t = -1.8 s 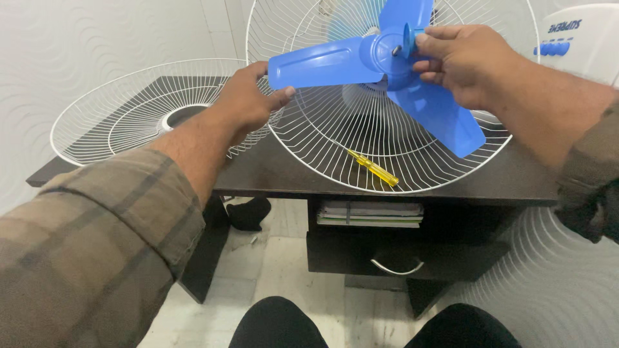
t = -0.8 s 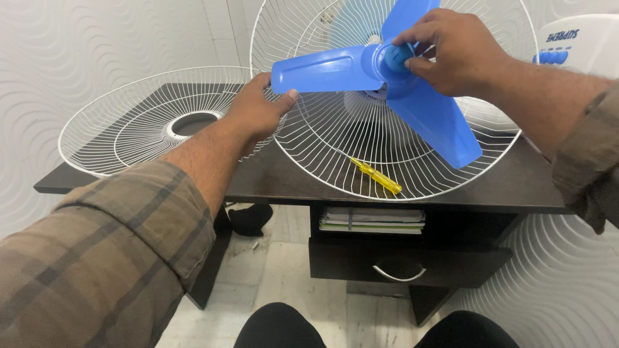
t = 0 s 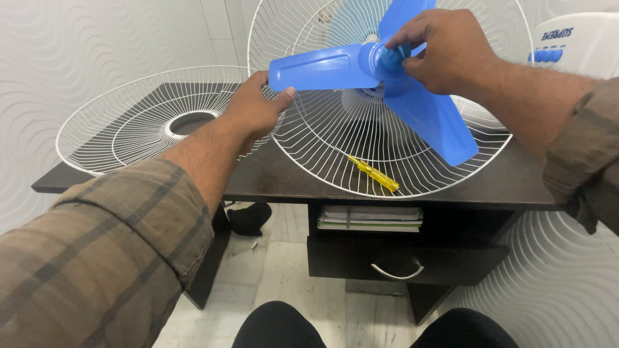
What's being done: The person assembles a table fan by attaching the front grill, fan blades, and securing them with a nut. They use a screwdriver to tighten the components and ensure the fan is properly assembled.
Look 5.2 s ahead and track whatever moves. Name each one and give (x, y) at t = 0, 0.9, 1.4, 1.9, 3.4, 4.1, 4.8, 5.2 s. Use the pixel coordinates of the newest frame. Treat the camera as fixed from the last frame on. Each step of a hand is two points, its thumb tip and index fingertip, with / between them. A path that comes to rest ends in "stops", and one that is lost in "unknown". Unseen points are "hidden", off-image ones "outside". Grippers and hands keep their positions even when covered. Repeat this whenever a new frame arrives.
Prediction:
left hand: (293, 93)/(276, 77) (291, 85)/(255, 30) (275, 86)/(271, 63) (275, 87)/(274, 65) (274, 87)/(271, 64) (277, 87)/(275, 64) stops
right hand: (403, 65)/(391, 42) (399, 56)/(406, 40) (394, 52)/(405, 32) (394, 55)/(412, 24) (399, 57)/(420, 42) (419, 78)/(389, 51) (428, 87)/(392, 55) (438, 110)/(424, 57)

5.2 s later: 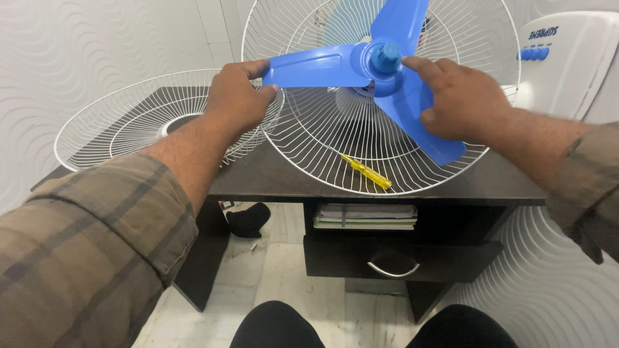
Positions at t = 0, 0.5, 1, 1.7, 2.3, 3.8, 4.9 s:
left hand: (275, 90)/(269, 66) (276, 95)/(266, 67) (277, 94)/(269, 67) (277, 93)/(267, 65) (278, 94)/(266, 65) (304, 141)/(273, 79) (309, 149)/(290, 82)
right hand: (431, 111)/(416, 60) (405, 103)/(398, 41) (429, 104)/(415, 75) (422, 101)/(389, 66) (412, 103)/(380, 65) (424, 126)/(400, 70) (407, 122)/(406, 67)

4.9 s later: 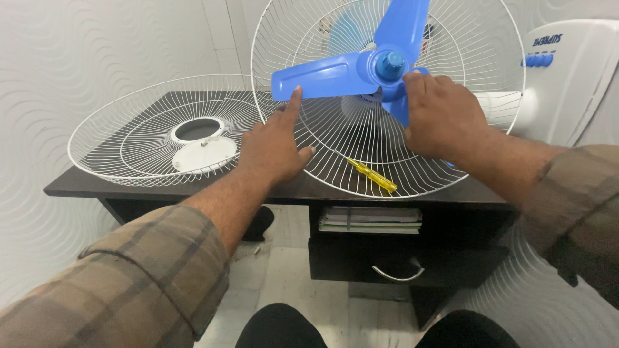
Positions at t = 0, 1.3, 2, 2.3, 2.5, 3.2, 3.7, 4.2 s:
right hand: (411, 128)/(410, 73) (421, 123)/(390, 68) (412, 123)/(390, 62) (408, 128)/(412, 80) (410, 126)/(397, 63) (408, 127)/(397, 66) (406, 124)/(394, 67) (406, 119)/(389, 58)

